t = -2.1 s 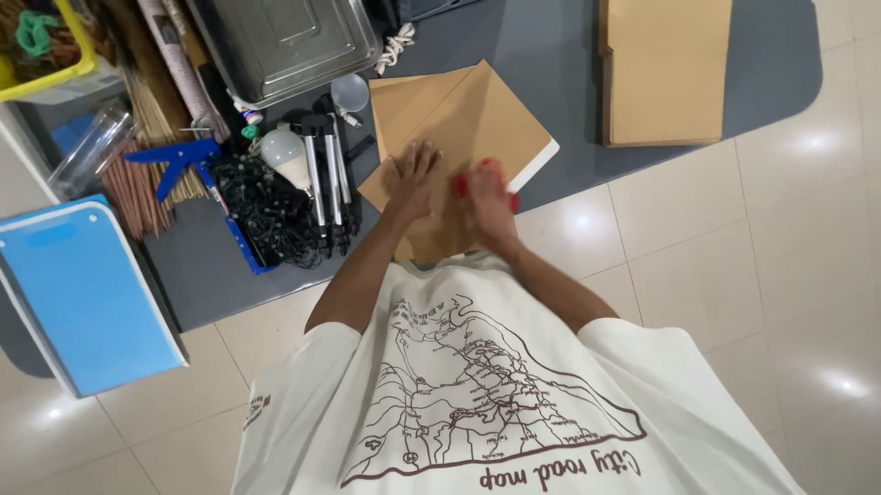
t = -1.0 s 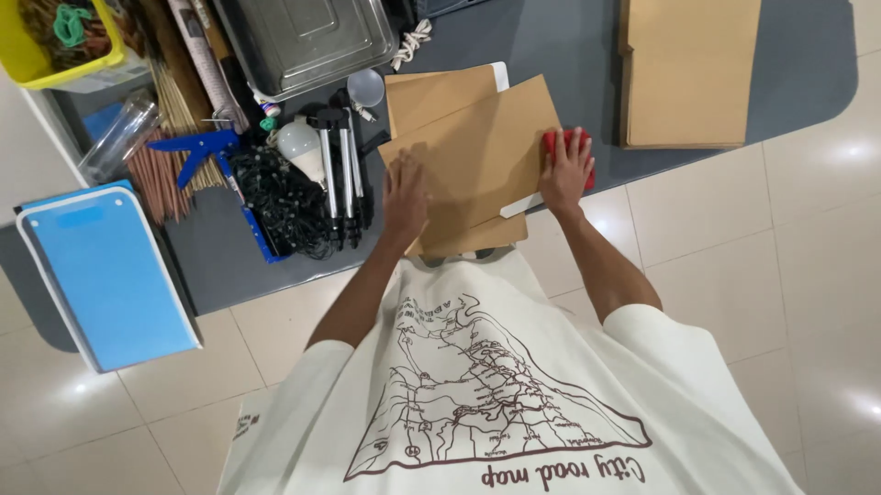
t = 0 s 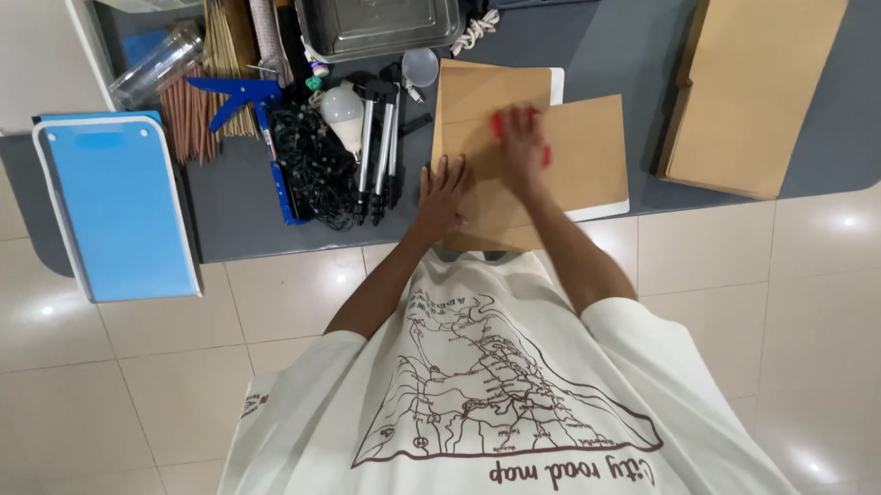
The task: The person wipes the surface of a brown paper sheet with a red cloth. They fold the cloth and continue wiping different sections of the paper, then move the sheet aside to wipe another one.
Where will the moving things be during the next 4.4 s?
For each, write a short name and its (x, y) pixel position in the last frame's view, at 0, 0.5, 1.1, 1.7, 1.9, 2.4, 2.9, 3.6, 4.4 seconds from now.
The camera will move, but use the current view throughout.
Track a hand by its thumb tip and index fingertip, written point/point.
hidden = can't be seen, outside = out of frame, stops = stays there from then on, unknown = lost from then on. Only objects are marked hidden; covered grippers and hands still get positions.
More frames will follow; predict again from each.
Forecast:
red cloth: (520, 139) (556, 138) (535, 167) (493, 162) (512, 208) (547, 170) (611, 203) (585, 211) (594, 157)
brown paper folder with white tab: (531, 165) (541, 169) (545, 164) (545, 162) (545, 157) (551, 166) (550, 163) (535, 168) (518, 165)
left hand: (465, 228)/(467, 169) (469, 221)/(451, 169) (473, 216)/(451, 163) (466, 229)/(461, 165) (466, 228)/(462, 164) (458, 217)/(467, 169) (466, 209)/(467, 172) (462, 227)/(450, 173) (458, 226)/(450, 166)
right hand: (500, 145)/(506, 110) (536, 139)/(555, 108) (518, 183)/(523, 147) (473, 181)/(475, 148) (498, 234)/(493, 197) (522, 181)/(540, 146) (585, 212)/(609, 184) (562, 227)/(577, 194) (572, 177)/(584, 139)

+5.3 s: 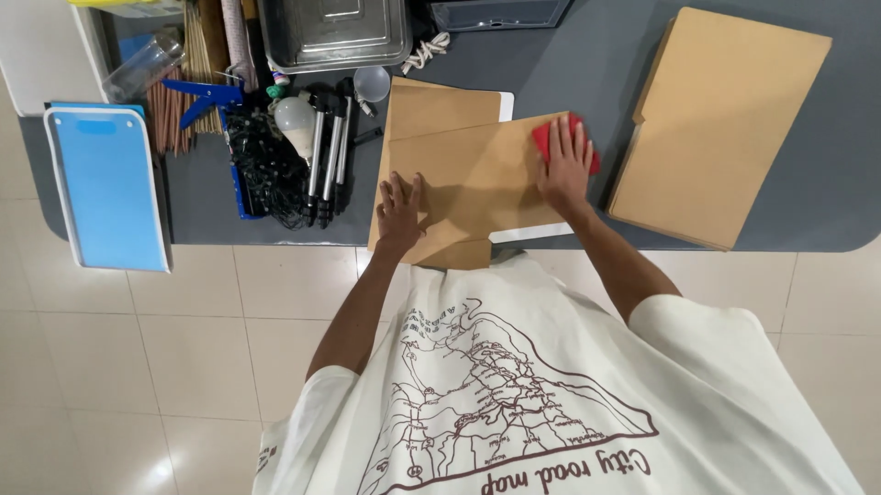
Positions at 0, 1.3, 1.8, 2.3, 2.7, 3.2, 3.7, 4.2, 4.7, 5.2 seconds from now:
red cloth: (564, 146) (506, 205) (504, 190) (563, 211) (560, 211) (582, 206) (604, 191) (557, 191) (518, 195) (507, 170)
brown paper folder with white tab: (483, 180) (482, 183) (469, 184) (477, 194) (486, 191) (489, 136) (484, 152) (482, 151) (485, 156) (488, 156)
left hand: (425, 235)/(416, 175) (424, 233)/(416, 173) (433, 185)/(414, 142) (435, 194)/(418, 141) (444, 160)/(432, 156) (443, 185)/(463, 164) (440, 223)/(448, 200) (429, 207)/(422, 166) stops
right hand: (540, 155)/(556, 120) (486, 230)/(486, 195) (486, 211)/(489, 172) (539, 211)/(563, 185) (558, 214)/(569, 195) (608, 208)/(614, 195) (609, 194)/(632, 170) (526, 197)/(549, 178) (510, 210)/(510, 181) (489, 185)/(495, 159)

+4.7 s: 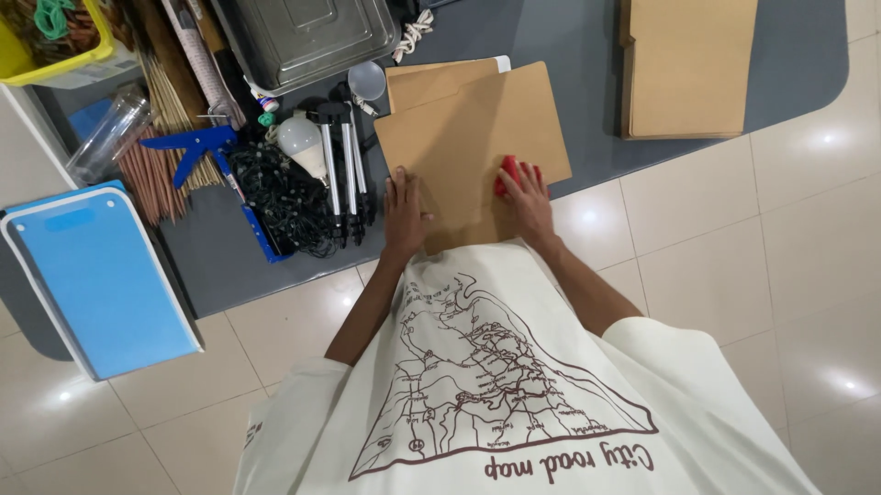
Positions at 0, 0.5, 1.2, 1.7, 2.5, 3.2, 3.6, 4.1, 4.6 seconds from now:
red cloth: (515, 176) (499, 155) (496, 145) (559, 149) (556, 148) (539, 152) (499, 122) (560, 99) (482, 164)
right hand: (510, 193)/(504, 165) (484, 174)/(485, 147) (480, 158)/(489, 131) (536, 161)/(547, 134) (533, 162)/(543, 135) (524, 172)/(528, 143) (480, 142)/(485, 111) (535, 118)/(544, 88) (472, 194)/(461, 164)

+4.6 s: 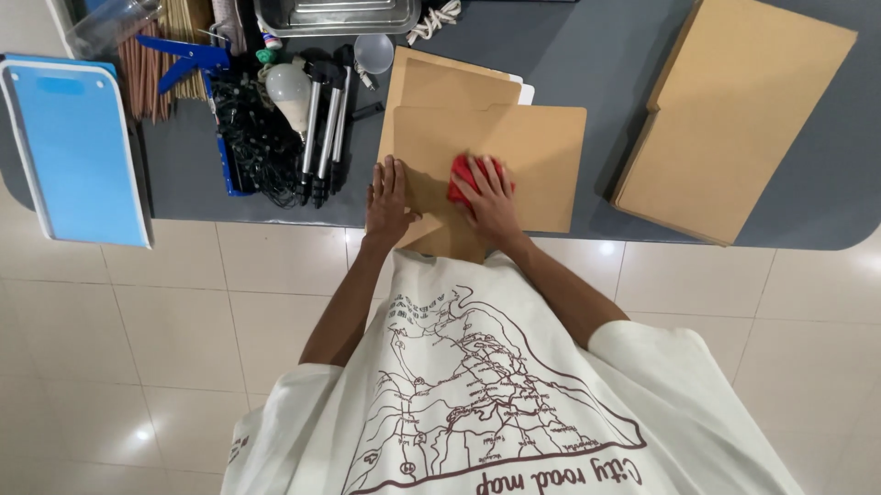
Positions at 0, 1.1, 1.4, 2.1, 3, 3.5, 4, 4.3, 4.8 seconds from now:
red cloth: (476, 180) (539, 176) (519, 106) (545, 137) (549, 132) (450, 184) (544, 118) (449, 136) (525, 155)
right hand: (457, 207)/(456, 174) (519, 195)/(526, 166) (494, 121)/(508, 90) (519, 155)/(526, 125) (522, 150)/(530, 120) (435, 213)/(424, 182) (519, 129)/(532, 98) (434, 160)/(429, 127) (505, 170)/(515, 139)

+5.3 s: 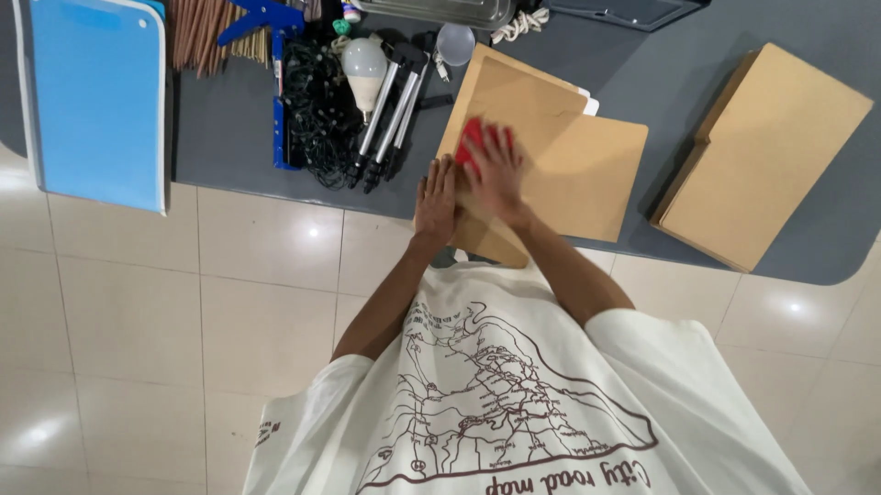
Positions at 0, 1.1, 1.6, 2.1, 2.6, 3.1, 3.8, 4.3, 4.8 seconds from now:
red cloth: (485, 146) (498, 185) (562, 164) (528, 218) (504, 226) (515, 207) (601, 237) (564, 270) (578, 274)
brown paper folder with white tab: (544, 173) (554, 176) (557, 185) (559, 188) (559, 188) (557, 188) (551, 192) stops
left hand: (461, 210)/(449, 160) (448, 212)/(457, 168) (460, 216)/(469, 179) (461, 216)/(475, 186) (446, 224)/(471, 191) (445, 212)/(470, 188) (462, 189)/(464, 158) (529, 240)/(550, 196) (528, 253)/(548, 202)
right hand: (467, 165)/(467, 134) (479, 199)/(479, 175) (535, 174)/(553, 150) (503, 240)/(507, 209) (483, 249)/(483, 218) (487, 225)/(497, 190) (596, 233)/(608, 224) (581, 255)/(559, 250) (588, 256)/(572, 246)

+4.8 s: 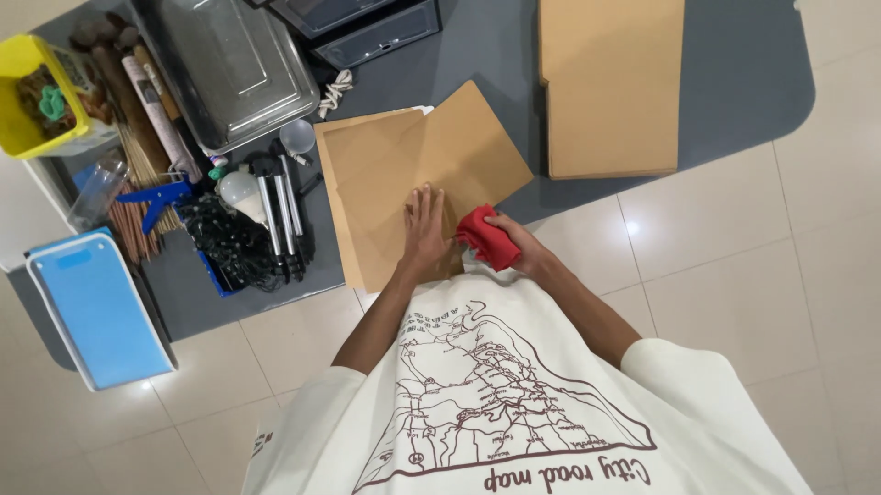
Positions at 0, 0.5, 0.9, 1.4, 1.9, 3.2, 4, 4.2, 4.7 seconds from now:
red cloth: (487, 238) (499, 211) (498, 217) (499, 231) (527, 205) (484, 162) stops
brown paper folder with white tab: (438, 182) (413, 170) (412, 135) (482, 86) (626, 57) (620, 63) (612, 74) stops
left hand: (455, 240)/(438, 191) (405, 208)/(404, 182) (421, 185)/(417, 168) (482, 146)/(483, 126) (533, 225)/(541, 195) (529, 103)/(535, 81) (542, 97)/(535, 55) stops
right hand: (487, 217)/(479, 215) (494, 194)/(492, 182) (460, 287)/(457, 204) (525, 207)/(535, 166) (638, 137)/(637, 132) (619, 150)/(613, 163) (669, 128)/(693, 120) (665, 124)/(678, 119) (670, 124)/(675, 117)

